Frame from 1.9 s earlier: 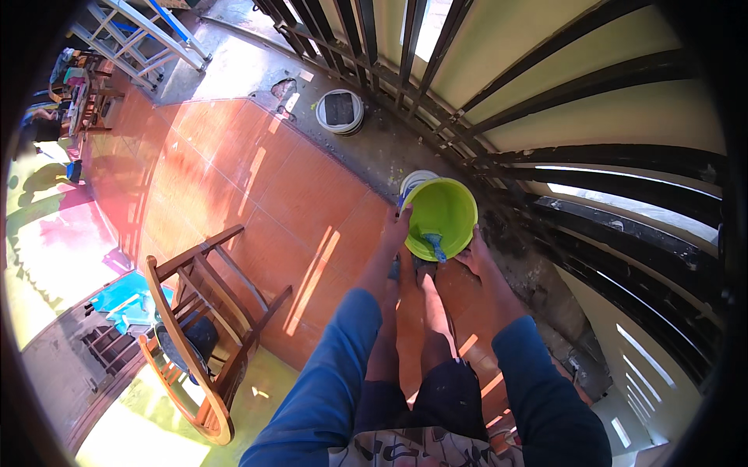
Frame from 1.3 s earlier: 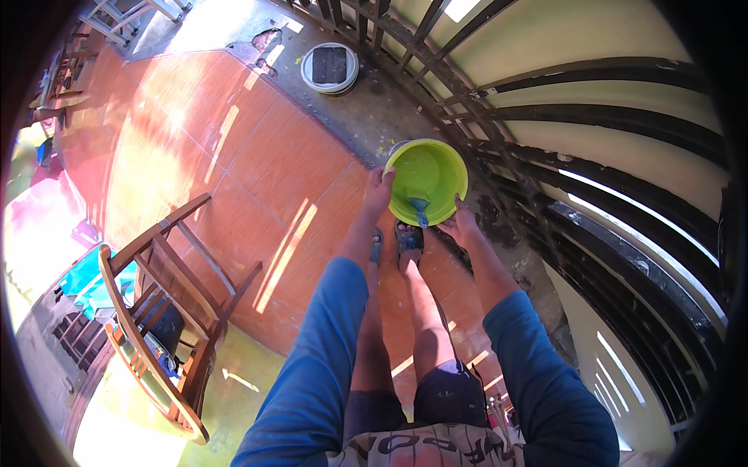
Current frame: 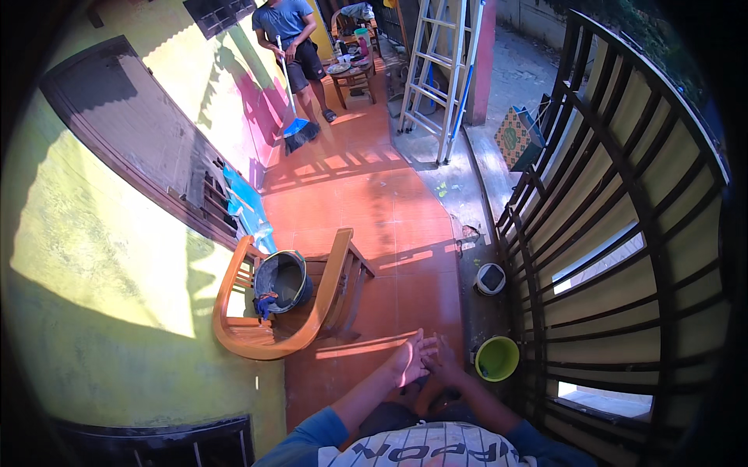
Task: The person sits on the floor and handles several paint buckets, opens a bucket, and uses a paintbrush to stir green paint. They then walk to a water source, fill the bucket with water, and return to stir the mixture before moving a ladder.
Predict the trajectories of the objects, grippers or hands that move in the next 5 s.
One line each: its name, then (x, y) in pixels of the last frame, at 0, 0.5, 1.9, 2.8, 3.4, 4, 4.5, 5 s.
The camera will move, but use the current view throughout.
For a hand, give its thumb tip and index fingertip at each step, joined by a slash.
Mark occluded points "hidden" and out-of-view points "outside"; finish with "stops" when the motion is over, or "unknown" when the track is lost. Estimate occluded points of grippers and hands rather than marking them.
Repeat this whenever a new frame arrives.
aluminium folding stepladder: (439, 70) (439, 70) (439, 70) (439, 70) (439, 70) (439, 70) outside (442, 3)
left hand: (420, 331)/(432, 340) (379, 322)/(402, 332) (388, 250)/(395, 253) (394, 180)/(400, 185) (411, 110)/(415, 117) (432, 40)/(432, 46) (467, 8)/(461, 5) (452, 1)/(447, 1)
right hand: (425, 359)/(437, 337) (391, 334)/(395, 301) (428, 265)/(428, 263) (422, 212)/(422, 218) (458, 129)/(455, 135) (467, 97)/(465, 103) (484, 44)/(483, 49) outside/(462, 1)

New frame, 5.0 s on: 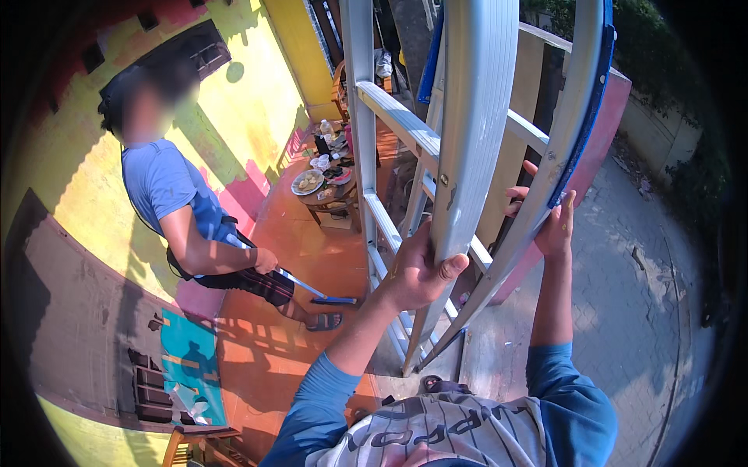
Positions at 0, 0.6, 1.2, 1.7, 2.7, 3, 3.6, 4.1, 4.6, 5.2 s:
aluminium folding stepladder: (456, 175) (390, 181) (275, 248) (190, 382) outside hidden hidden hidden hidden hidden
left hand: (469, 260)/(459, 224) (314, 417)/(306, 342) unknown
right hand: (575, 193)/(528, 169) (517, 301)/(441, 241) outside/(223, 418) outside unknown

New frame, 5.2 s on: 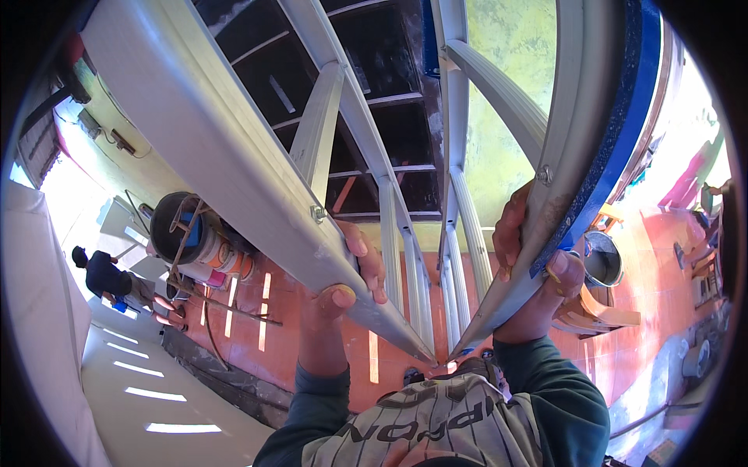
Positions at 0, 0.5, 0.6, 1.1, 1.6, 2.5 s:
aluminium folding stepladder: (421, 187) (381, 218) (377, 232) (398, 225) (421, 215) (513, 233)
left hand: (345, 297)/(355, 243) (307, 292)/(325, 244) (303, 291)/(318, 229) (357, 234)/(320, 193) (362, 217)/(327, 174) (442, 263)/(404, 206)
right hand: (560, 253)/(521, 186) (485, 304)/(464, 222) (451, 315)/(457, 230) (453, 263)/(463, 254) (492, 241)/(502, 228) (576, 282)/(582, 269)

